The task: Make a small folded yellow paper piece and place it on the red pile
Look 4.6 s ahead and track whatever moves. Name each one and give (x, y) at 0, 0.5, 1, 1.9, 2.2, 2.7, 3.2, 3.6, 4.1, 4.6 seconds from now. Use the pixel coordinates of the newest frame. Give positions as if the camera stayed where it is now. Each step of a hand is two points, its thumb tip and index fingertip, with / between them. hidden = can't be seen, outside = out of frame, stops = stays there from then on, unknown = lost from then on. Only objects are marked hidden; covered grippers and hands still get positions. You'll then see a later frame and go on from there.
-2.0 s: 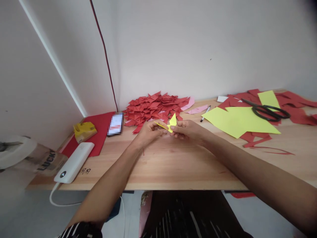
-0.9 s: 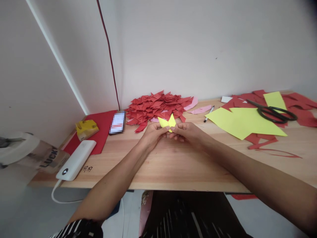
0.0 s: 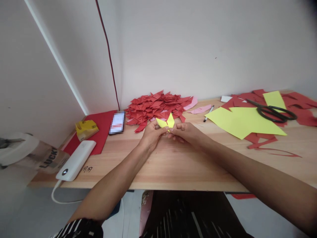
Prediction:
small folded yellow paper piece: (167, 123) (167, 123) (167, 123) (165, 121) (166, 120) (165, 122) (167, 127) (170, 119) (171, 117) (166, 120)
left hand: (171, 128)/(166, 123) (171, 127)/(165, 121) (172, 123)/(168, 131) (170, 120)/(165, 132) (179, 120)/(174, 124) (176, 120)/(168, 125) (174, 121)/(171, 124) (168, 114)/(172, 121) (173, 119)/(170, 127) (175, 123)/(172, 125)
right hand: (167, 130)/(172, 135) (169, 129)/(172, 136) (170, 131)/(172, 137) (170, 128)/(174, 136) (172, 128)/(175, 136) (169, 129)/(173, 137) (171, 130)/(176, 139) (174, 124)/(176, 132) (174, 123)/(178, 132) (172, 128)/(176, 137)

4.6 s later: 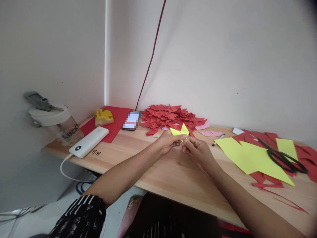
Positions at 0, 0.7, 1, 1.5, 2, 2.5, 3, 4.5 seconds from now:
small folded yellow paper piece: (181, 132) (180, 134) (180, 134) (185, 132) (184, 131) (185, 130) (182, 129) (191, 148)
left hand: (190, 137)/(184, 138) (190, 135)/(184, 139) (191, 137)/(185, 137) (187, 130)/(187, 134) (188, 135)/(186, 138) (186, 133)/(182, 138) (186, 132)/(181, 135) (189, 144)/(190, 139)
right hand: (184, 141)/(185, 150) (184, 143)/(185, 152) (184, 143)/(186, 152) (188, 137)/(187, 146) (187, 138)/(185, 146) (186, 137)/(183, 143) (182, 142)/(182, 147) (185, 141)/(185, 144)

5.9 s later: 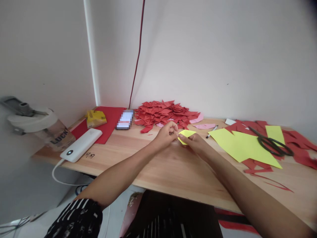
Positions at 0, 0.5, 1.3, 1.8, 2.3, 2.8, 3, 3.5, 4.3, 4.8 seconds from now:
right hand: (177, 136)/(188, 145) (176, 136)/(184, 141) (178, 134)/(183, 140) (177, 135)/(181, 145) (177, 134)/(184, 146) (179, 134)/(184, 141) (179, 134)/(182, 139) (179, 134)/(180, 138) (177, 135)/(184, 145) (181, 132)/(183, 140)

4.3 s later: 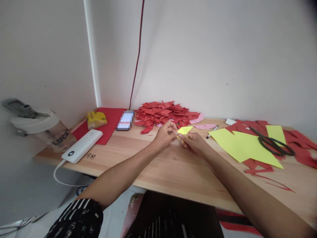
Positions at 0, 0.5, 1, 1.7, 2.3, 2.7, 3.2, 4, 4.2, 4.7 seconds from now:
small folded yellow paper piece: (184, 131) (187, 138) (188, 137) (179, 126) (180, 129) stops
left hand: (179, 134)/(175, 130) (182, 137)/(178, 132) (179, 139)/(185, 135) (178, 129)/(175, 133) stops
right hand: (177, 135)/(184, 145) (181, 132)/(183, 140) (183, 130)/(185, 137) (188, 128)/(189, 122) (183, 134)/(181, 131) (183, 134)/(181, 133) (183, 133)/(183, 135) (182, 132)/(185, 132) (183, 133)/(185, 133) (183, 132)/(183, 133)

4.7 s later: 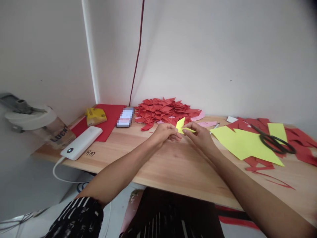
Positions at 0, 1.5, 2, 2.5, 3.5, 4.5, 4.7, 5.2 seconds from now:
right hand: (184, 129)/(184, 130) (182, 130)/(186, 140) (183, 128)/(187, 138) (183, 128)/(187, 137) (184, 127)/(186, 127) (185, 129)/(185, 127) (184, 129)/(185, 129) (185, 128)/(186, 130)

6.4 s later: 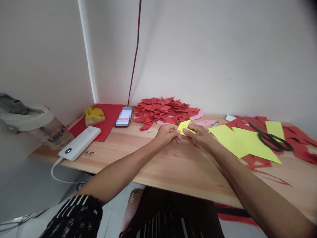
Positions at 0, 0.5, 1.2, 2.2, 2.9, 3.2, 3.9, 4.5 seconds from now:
small folded yellow paper piece: (185, 128) (182, 124) (183, 126) (180, 127) (177, 127) stops
left hand: (181, 132)/(180, 134) (184, 131)/(181, 136) (179, 130)/(181, 127) (178, 133)/(179, 133) (178, 131)/(174, 127) (177, 131)/(175, 126) (183, 130)/(178, 129) (181, 128)/(175, 132)
right hand: (182, 130)/(184, 136) (182, 126)/(182, 128) (182, 127)/(184, 130) (178, 131)/(182, 133) (177, 132)/(181, 137) (178, 131)/(181, 136) (180, 130)/(183, 135) (177, 131)/(180, 139)

